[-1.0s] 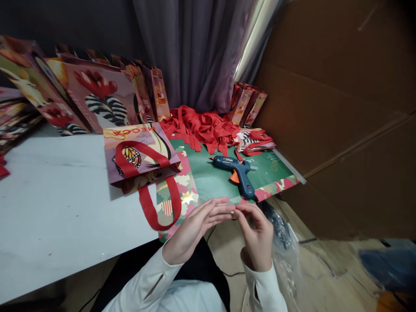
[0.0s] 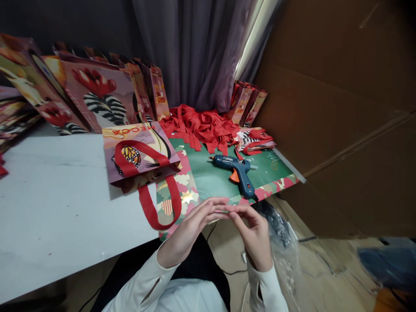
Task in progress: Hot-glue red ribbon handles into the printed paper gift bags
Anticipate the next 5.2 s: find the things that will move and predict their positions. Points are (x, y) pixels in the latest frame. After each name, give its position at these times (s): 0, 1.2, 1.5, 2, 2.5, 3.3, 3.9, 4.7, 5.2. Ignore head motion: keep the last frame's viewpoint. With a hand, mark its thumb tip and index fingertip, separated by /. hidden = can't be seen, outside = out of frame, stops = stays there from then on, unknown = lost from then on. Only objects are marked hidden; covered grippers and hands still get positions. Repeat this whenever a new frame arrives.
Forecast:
left hand: (212, 200)/(227, 200) (201, 193)/(218, 192) (192, 190)/(208, 187) (184, 189)/(204, 182) (171, 208)/(203, 201) (110, 213)/(153, 181) (104, 201)/(131, 183) (139, 236)/(189, 230) unknown
right hand: (232, 213)/(228, 210) (237, 211)/(234, 218) (248, 224)/(249, 234) (247, 220)/(237, 209) (217, 179)/(215, 161) (176, 173)/(171, 194) (219, 173)/(190, 166) (192, 186)/(201, 157) (141, 243)/(133, 198)

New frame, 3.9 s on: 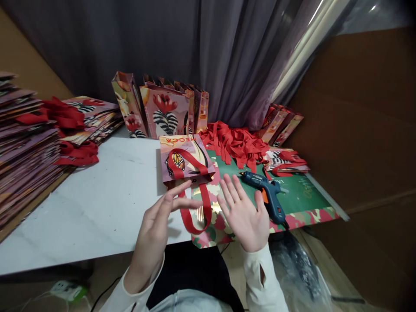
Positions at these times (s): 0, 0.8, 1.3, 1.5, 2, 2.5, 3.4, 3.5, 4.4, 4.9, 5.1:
left hand: (173, 195)/(186, 184) (208, 230)/(239, 238) unknown
right hand: (259, 190)/(231, 178) (232, 197)/(245, 172) (189, 239)/(188, 198) (226, 190)/(227, 179) (193, 187)/(190, 184) (204, 184)/(197, 179) (203, 180)/(202, 178) (204, 178)/(203, 178) (203, 180)/(196, 174) (205, 183)/(200, 179) (206, 184)/(200, 180)

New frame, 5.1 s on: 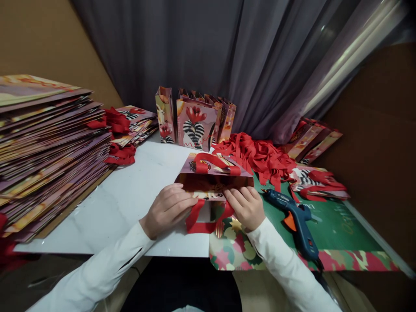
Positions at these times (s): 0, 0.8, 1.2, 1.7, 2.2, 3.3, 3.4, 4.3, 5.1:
left hand: (190, 203)/(199, 202) (197, 199)/(205, 195) (201, 196)/(205, 197) (189, 202)/(193, 191) (176, 190)/(178, 179) (161, 184)/(158, 165) (164, 185)/(161, 170) (169, 192)/(166, 197) (155, 185)/(165, 179)
right hand: (231, 198)/(223, 193) (229, 201)/(222, 195) (221, 196)/(220, 197) (222, 194)/(221, 195) (225, 191)/(223, 191) stops

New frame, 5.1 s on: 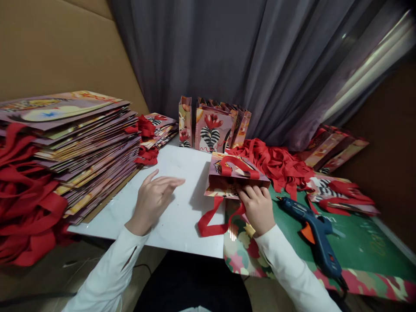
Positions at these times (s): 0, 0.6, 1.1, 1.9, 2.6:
left hand: (179, 183)/(186, 179) (207, 202)/(221, 193) (213, 200)/(214, 202) (211, 191)/(211, 192) (216, 190)/(215, 191)
right hand: (242, 194)/(238, 190) (241, 194)/(237, 192) (240, 201)/(239, 201) (247, 198)/(246, 199) (240, 209)/(231, 193)

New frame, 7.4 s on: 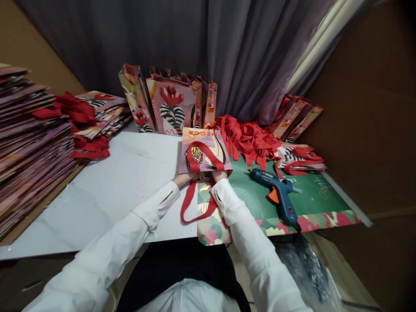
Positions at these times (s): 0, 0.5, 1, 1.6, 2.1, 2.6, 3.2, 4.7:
left hand: (207, 160)/(207, 158) (204, 172)/(207, 168) (208, 178)/(211, 175) (209, 177)/(215, 170) (205, 178)/(210, 171) (199, 176)/(206, 173) (186, 179)/(192, 171) (195, 177)/(198, 174)
right hand: (210, 159)/(212, 149) (209, 173)/(206, 175) (221, 192)/(220, 196) (232, 195)/(226, 187) (216, 180)/(216, 179) (226, 180)/(223, 176) (227, 182)/(225, 179) (207, 177)/(206, 178)

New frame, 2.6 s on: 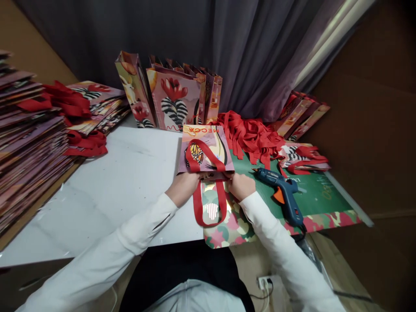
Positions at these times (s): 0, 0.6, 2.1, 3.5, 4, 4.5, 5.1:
butterfly-print paper gift bag with red ribbon handles: (205, 153) (203, 150) (206, 155) (212, 162) (213, 170) (209, 180) (211, 187)
left hand: (203, 176)/(210, 173) (189, 178)/(196, 170) (202, 178)/(205, 175) (185, 183)/(184, 189) (180, 193)/(179, 200) (178, 213)/(199, 205) (180, 228)/(197, 228)
right hand: (230, 179)/(227, 175) (231, 181)/(229, 178) (214, 178)/(212, 179) (237, 181)/(224, 179) (242, 191)/(227, 188) (252, 203)/(233, 196) (241, 216)/(221, 203)

